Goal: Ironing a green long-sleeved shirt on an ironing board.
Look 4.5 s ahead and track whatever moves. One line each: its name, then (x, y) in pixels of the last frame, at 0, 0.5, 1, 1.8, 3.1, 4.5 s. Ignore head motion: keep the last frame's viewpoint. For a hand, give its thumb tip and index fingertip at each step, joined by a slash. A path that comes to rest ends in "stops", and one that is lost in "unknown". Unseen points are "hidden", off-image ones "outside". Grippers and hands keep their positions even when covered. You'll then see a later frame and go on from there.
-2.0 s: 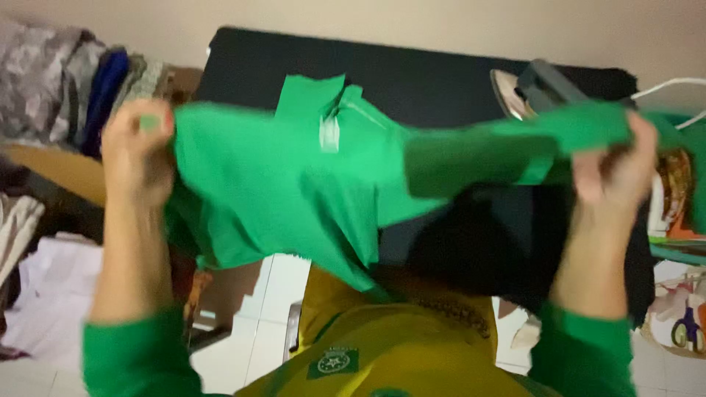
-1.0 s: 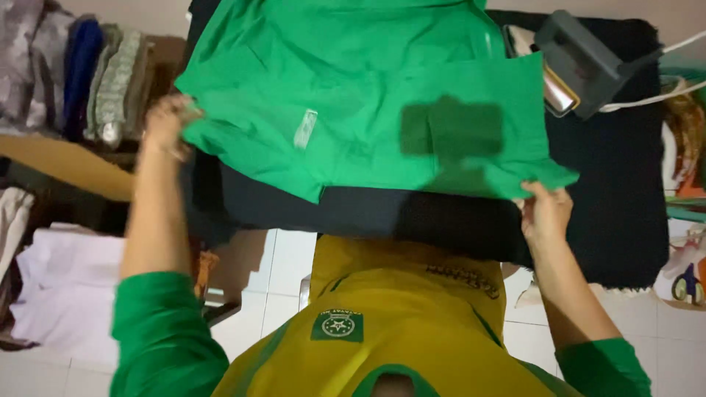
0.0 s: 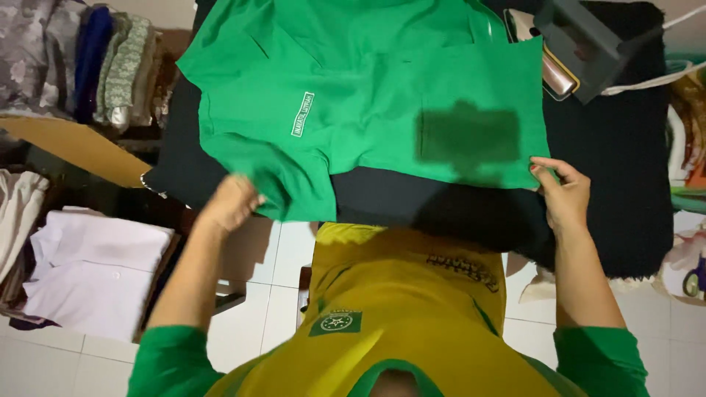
green long-sleeved shirt: (359, 88) (357, 89) (365, 90) (365, 90) (379, 91) (375, 96)
gray corded clothes iron: (574, 50) (574, 50) (607, 45) (671, 68) (655, 89) (620, 106)
left hand: (255, 187)/(253, 196) (244, 231)/(246, 226) (258, 273)/(240, 280) (532, 198)/(544, 172) (373, 84)/(367, 58) (516, 199)/(538, 167)
right hand: (534, 167)/(534, 161) (533, 173)/(532, 163) (594, 69)/(606, 46) (570, 25)/(598, 4) (527, 66)/(530, 53) (623, 63)/(643, 74)

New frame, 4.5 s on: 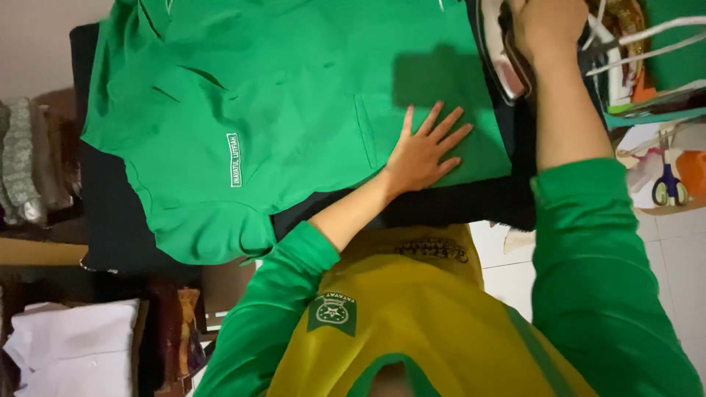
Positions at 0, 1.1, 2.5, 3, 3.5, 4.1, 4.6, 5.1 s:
green long-sleeved shirt: (292, 99) (292, 99) (311, 109) (289, 94) (295, 107) (286, 102) (287, 92) (277, 88)
gray corded clothes iron: (529, 44) (448, 44) (387, 138) (337, 111) (378, 130) (312, 117) (319, 124) (279, 149)
left hand: (458, 163)/(469, 126) (404, 139)/(400, 96) (265, 89)/(256, 75) (151, 185)/(129, 189) (148, 201)/(132, 206) (155, 174)/(136, 169) (155, 187)/(149, 187) (157, 199)/(151, 172)
right hand: (521, 0)/(543, 6) (414, 15)/(444, 8) (352, 163)/(377, 129) (292, 112)/(326, 83) (353, 152)/(376, 119) (291, 135)/(303, 97) (289, 148)/(308, 111) (263, 159)/(267, 129)

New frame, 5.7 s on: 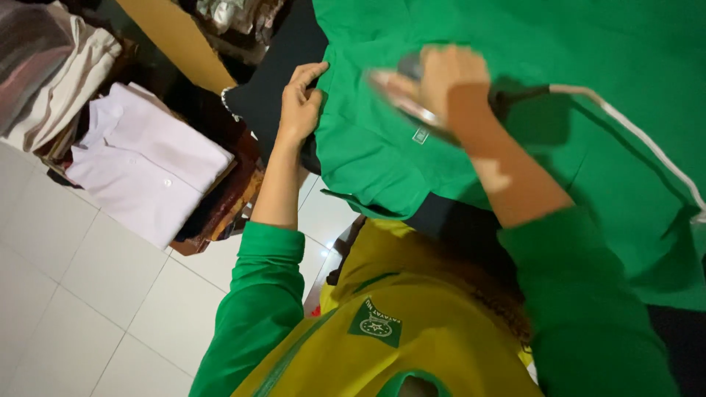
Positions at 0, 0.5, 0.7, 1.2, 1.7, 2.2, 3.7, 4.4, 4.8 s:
green long-sleeved shirt: (502, 99) (503, 106) (502, 97) (502, 88) (500, 77) (505, 95) (545, 126) (527, 125) (515, 120)
gray corded clothes iron: (436, 97) (423, 75) (406, 102) (386, 84) (393, 98) (389, 102) (520, 97) (489, 139) (500, 133)
left hand: (314, 95)/(327, 66) (324, 101)/(304, 72) (325, 114)/(306, 94) (318, 115)/(300, 104) (316, 122)/(301, 120) (313, 118)/(299, 119) (485, 216)/(491, 209) (510, 223)/(513, 215) (523, 218)/(526, 213)
right hand: (383, 92)/(429, 77) (371, 67)/(416, 54) (358, 99)/(402, 80) (337, 86)/(372, 58) (352, 112)/(384, 86) (348, 100)/(387, 77) (469, 89)/(516, 80) (456, 131)/(488, 107) (467, 117)/(500, 95)

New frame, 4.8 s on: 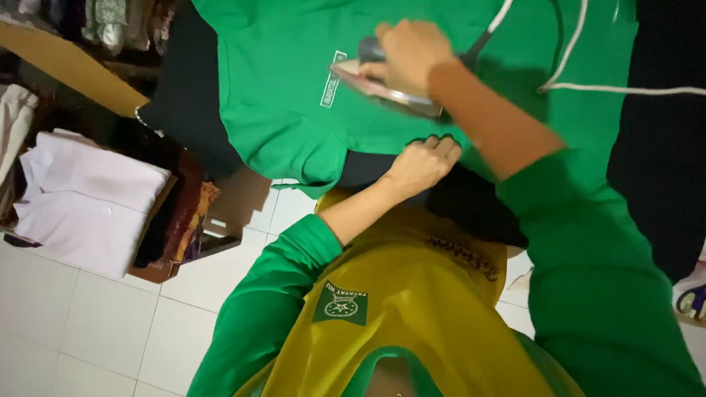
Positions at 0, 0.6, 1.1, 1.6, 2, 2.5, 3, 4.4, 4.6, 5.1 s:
green long-sleeved shirt: (414, 61) (406, 61) (405, 63) (414, 70) (418, 63) (404, 64) (411, 67) (394, 68) (396, 73) (395, 75)
gray corded clothes iron: (399, 77) (406, 77) (423, 114) (442, 169) (397, 127) (398, 148) (382, 134) (360, 125) (371, 89) (418, 184)
left hand: (445, 158)/(446, 152) (436, 171)/(442, 161) (333, 140)/(337, 135) (344, 154)/(344, 143) (350, 162)/(347, 149) (249, 95)/(209, 84) (242, 99)/(220, 106) (213, 89)/(206, 105) (215, 89)/(208, 104) (217, 96)/(208, 109)
right hand: (361, 69)/(390, 38) (374, 58)/(399, 34) (391, 99)/(423, 79) (413, 167)/(445, 148) (359, 113)/(389, 92) (359, 136)/(390, 121) (345, 124)/(376, 102) (322, 119)/(353, 91) (326, 79)/(361, 56) (388, 183)/(423, 166)

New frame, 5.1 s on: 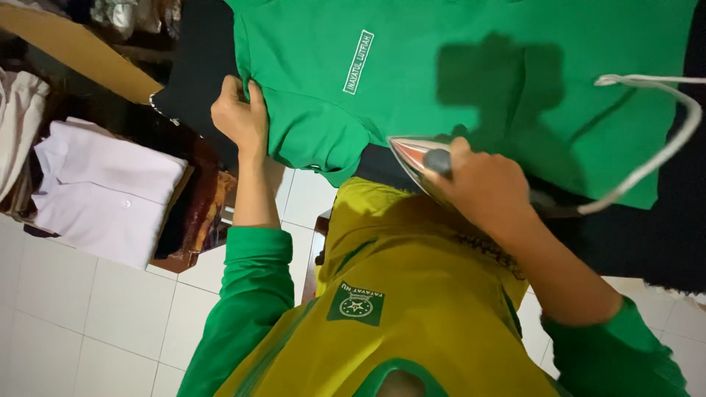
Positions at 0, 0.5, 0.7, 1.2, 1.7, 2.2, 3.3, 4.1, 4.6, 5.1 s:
green long-sleeved shirt: (436, 61) (453, 63) (458, 65) (453, 59) (446, 56) (447, 58) (434, 58) (443, 68) (472, 59) (472, 59)
gray corded clothes iron: (455, 174) (434, 144) (470, 177) (417, 130) (420, 130) (420, 113) (430, 167) (451, 181) (668, 278) (685, 231)
left hand: (250, 81)/(242, 93) (374, 154)/(368, 139) (362, 149)/(358, 141) (358, 147)/(354, 147) (353, 149)/(349, 147) (349, 147)/(345, 146) (344, 145)/(342, 145) (357, 148)/(353, 143) (536, 195)/(561, 148) (578, 121)/(570, 131)
right hand: (423, 173)/(461, 156) (404, 137)/(439, 125) (436, 174)/(474, 157) (384, 119)/(419, 104) (383, 122)/(424, 105) (380, 112)/(418, 82) (396, 157)/(431, 144) (420, 175)/(451, 160) (648, 254)/(696, 271) (673, 206)/outside

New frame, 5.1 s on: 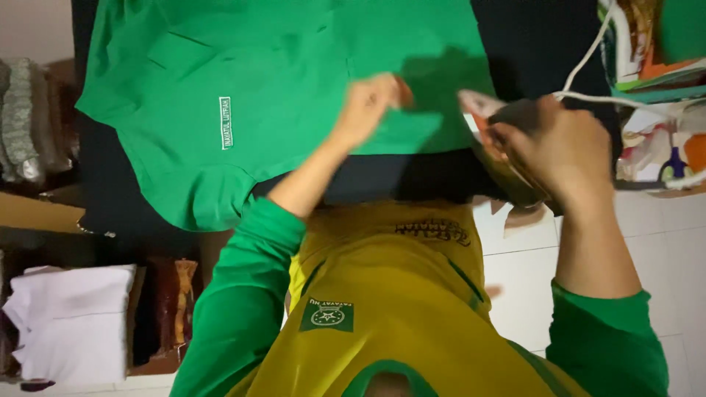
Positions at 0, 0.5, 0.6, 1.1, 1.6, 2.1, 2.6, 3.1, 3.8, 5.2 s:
green long-sleeved shirt: (287, 77) (281, 62) (278, 60) (271, 44) (274, 28) (274, 28) (274, 28) (274, 28) (274, 28) (260, 31)
gray corded clothes iron: (516, 146) (412, 138) (410, 132) (393, 87) (383, 44) (384, 9) outside (460, 52) (410, 23) (275, 42)
left hand: (399, 92)/(402, 102) (349, 11)/outside (353, 12)/outside outside (299, 20)/outside (363, 81)/(346, 34) (368, 80)/(365, 39) (371, 86)/(354, 44) (304, 33)/outside (172, 31)/(160, 7)
right hand: (495, 130)/(529, 121) (384, 131)/(420, 123) (379, 126)/(416, 119) (366, 77)/(399, 68) (357, 26)/(389, 11) outside outside (432, 41)/(465, 21) (369, 14)/outside (240, 62)/(256, 22)

